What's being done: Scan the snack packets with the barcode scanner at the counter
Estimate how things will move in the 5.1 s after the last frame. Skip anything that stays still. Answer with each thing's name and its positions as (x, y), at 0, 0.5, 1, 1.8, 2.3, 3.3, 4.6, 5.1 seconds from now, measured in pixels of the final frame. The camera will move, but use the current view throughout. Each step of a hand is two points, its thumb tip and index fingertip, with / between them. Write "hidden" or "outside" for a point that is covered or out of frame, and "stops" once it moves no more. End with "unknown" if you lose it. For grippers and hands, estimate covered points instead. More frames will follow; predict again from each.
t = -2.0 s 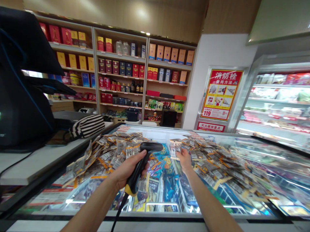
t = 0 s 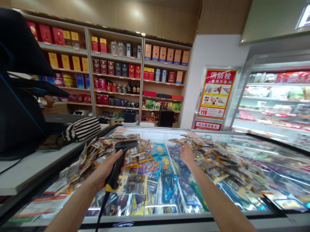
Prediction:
black and yellow barcode scanner: (118, 164) (133, 167) (137, 171) (138, 170) (115, 163) (125, 166) (127, 173) (130, 172)
clear snack packet with orange trim: hidden (187, 154) (171, 150) (173, 149) (161, 146) hidden hidden hidden
left hand: (124, 152)/(125, 159) (139, 155)/(140, 163) (142, 157)/(146, 165) (142, 159)/(148, 165) (121, 151)/(123, 159) (131, 155)/(132, 163) (133, 160)/(136, 172) (136, 159)/(140, 168)
right hand: (183, 148)/(183, 144) (189, 154)/(189, 153) (173, 152)/(173, 151) (175, 153)/(175, 151) (162, 147)/(163, 143) (193, 157)/(195, 151) unknown

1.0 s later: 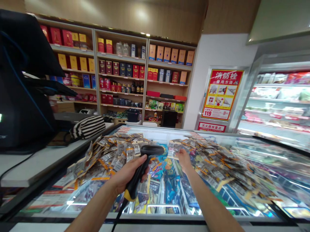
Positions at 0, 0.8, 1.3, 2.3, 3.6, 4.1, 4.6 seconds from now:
black and yellow barcode scanner: (141, 169) (142, 168) (119, 161) (129, 164) (132, 171) (134, 170) (132, 164)
clear snack packet with orange trim: (174, 150) (176, 150) (164, 146) hidden hidden hidden hidden
left hand: (146, 156)/(150, 164) (146, 158)/(151, 165) (126, 149)/(128, 157) (135, 153)/(136, 162) (138, 158)/(140, 170) (140, 157)/(144, 167) (138, 151)/(140, 160)
right hand: (176, 153)/(176, 152) (178, 153)/(178, 152) (165, 147)/(166, 143) (196, 158)/(199, 152) unknown

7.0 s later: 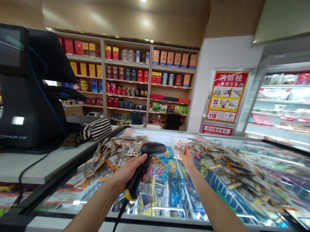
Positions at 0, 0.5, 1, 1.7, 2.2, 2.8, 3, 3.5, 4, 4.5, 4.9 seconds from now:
black and yellow barcode scanner: (142, 169) (142, 166) (131, 164) (141, 161) (141, 163) (140, 170) (142, 171) (153, 162) (149, 151) (149, 153) (152, 154)
clear snack packet with orange trim: (180, 150) (179, 148) (155, 151) hidden hidden hidden hidden hidden hidden hidden hidden
clear snack packet with orange trim: hidden hidden hidden (179, 144) (173, 158) (178, 159) (184, 155) (184, 153) (174, 149) hidden hidden
left hand: (147, 155)/(150, 165) (147, 153)/(150, 162) (135, 151)/(137, 160) (143, 148)/(145, 155) (145, 150)/(147, 157) (144, 155)/(146, 165) (147, 156)/(149, 166) (157, 151)/(159, 159) (151, 142)/(154, 148) (153, 144)/(154, 151) (156, 146)/(156, 155)
right hand: (180, 151)/(180, 147) (179, 150)/(179, 146) (157, 151)/(160, 149) (177, 145)/(179, 142) (174, 157)/(175, 157) (181, 161)/(183, 158) (186, 155)/(185, 152) (186, 155)/(186, 151) (177, 151)/(176, 147) (174, 146)/(175, 142) (186, 152)/(188, 151)

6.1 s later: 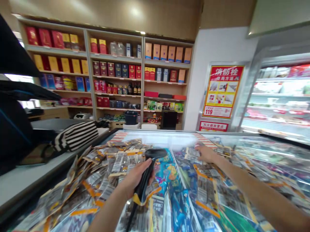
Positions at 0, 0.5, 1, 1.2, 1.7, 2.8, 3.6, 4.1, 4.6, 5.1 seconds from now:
black and yellow barcode scanner: (148, 173) (143, 173) (146, 175) (146, 175) (139, 170) (138, 170) (148, 178) (147, 175) (145, 161) (149, 170)
clear snack packet with orange trim: (193, 154) (188, 174) (183, 152) (183, 152) (177, 155) hidden hidden hidden hidden hidden
clear snack packet with orange trim: hidden hidden hidden hidden hidden (197, 158) (183, 155) (182, 155) hidden hidden
left hand: (151, 158)/(153, 169) (148, 160)/(151, 167) (150, 162)/(153, 174) (151, 161)/(155, 171) (146, 157)/(147, 166) (144, 157)/(144, 164) (152, 163)/(155, 176) (152, 160)/(154, 169) (148, 149)/(151, 156) (155, 157)/(156, 167)
right hand: (200, 155)/(196, 151) (190, 178)/(188, 174) (184, 156)/(184, 152) (184, 157)/(184, 152) (181, 157)/(181, 151) (200, 162)/(199, 160) (185, 158)/(185, 156) (185, 158)/(184, 154) unknown

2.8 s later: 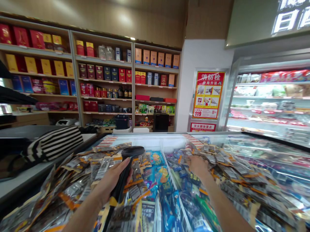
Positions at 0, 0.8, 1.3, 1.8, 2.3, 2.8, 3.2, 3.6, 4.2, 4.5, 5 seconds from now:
black and yellow barcode scanner: (124, 174) (134, 181) (133, 178) (132, 164) (136, 173) (139, 177) (140, 179) (144, 185) (120, 169) (121, 169) (130, 174)
clear snack packet with orange trim: (186, 158) (172, 156) (172, 157) hidden hidden hidden hidden hidden hidden hidden hidden
clear snack packet with orange trim: hidden hidden hidden hidden (196, 163) (184, 165) (182, 162) (181, 159) (169, 156) (154, 159) hidden
left hand: (131, 160)/(131, 168) (139, 165)/(141, 179) (138, 163)/(141, 171) (135, 151)/(139, 159) (142, 159)/(143, 170) (144, 162)/(146, 173) (146, 164)/(148, 176) (151, 169)/(151, 182) (128, 155)/(128, 162) (128, 154)/(130, 161) (138, 159)/(137, 167)
right hand: (189, 162)/(188, 160) (174, 159)/(175, 157) (174, 159)/(174, 155) unknown

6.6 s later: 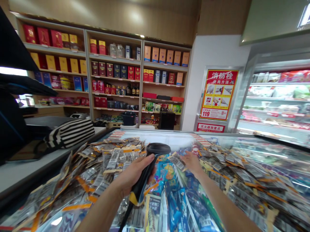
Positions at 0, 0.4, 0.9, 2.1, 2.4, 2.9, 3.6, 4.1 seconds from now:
black and yellow barcode scanner: (147, 171) (147, 173) (148, 172) (140, 165) (147, 171) (150, 174) (149, 172) (146, 171)
clear snack packet with orange trim: (178, 162) (184, 153) (186, 152) hidden hidden hidden hidden hidden
clear snack packet with orange trim: hidden hidden hidden hidden hidden (196, 160) (195, 159) (192, 149)
left hand: (153, 156)/(154, 168) (155, 156)/(157, 168) (155, 157)/(156, 168) (149, 150)/(149, 160) (156, 155)/(155, 165) (157, 158)/(157, 170) (156, 156)/(157, 168) (153, 155)/(154, 167)
right hand: (181, 156)/(183, 153) (185, 154)/(185, 152) (186, 152)/(187, 150) (167, 150)/(171, 147) (208, 159)/(214, 155) (199, 159)/(199, 157) (196, 158)/(200, 157) (193, 150)/(193, 149)

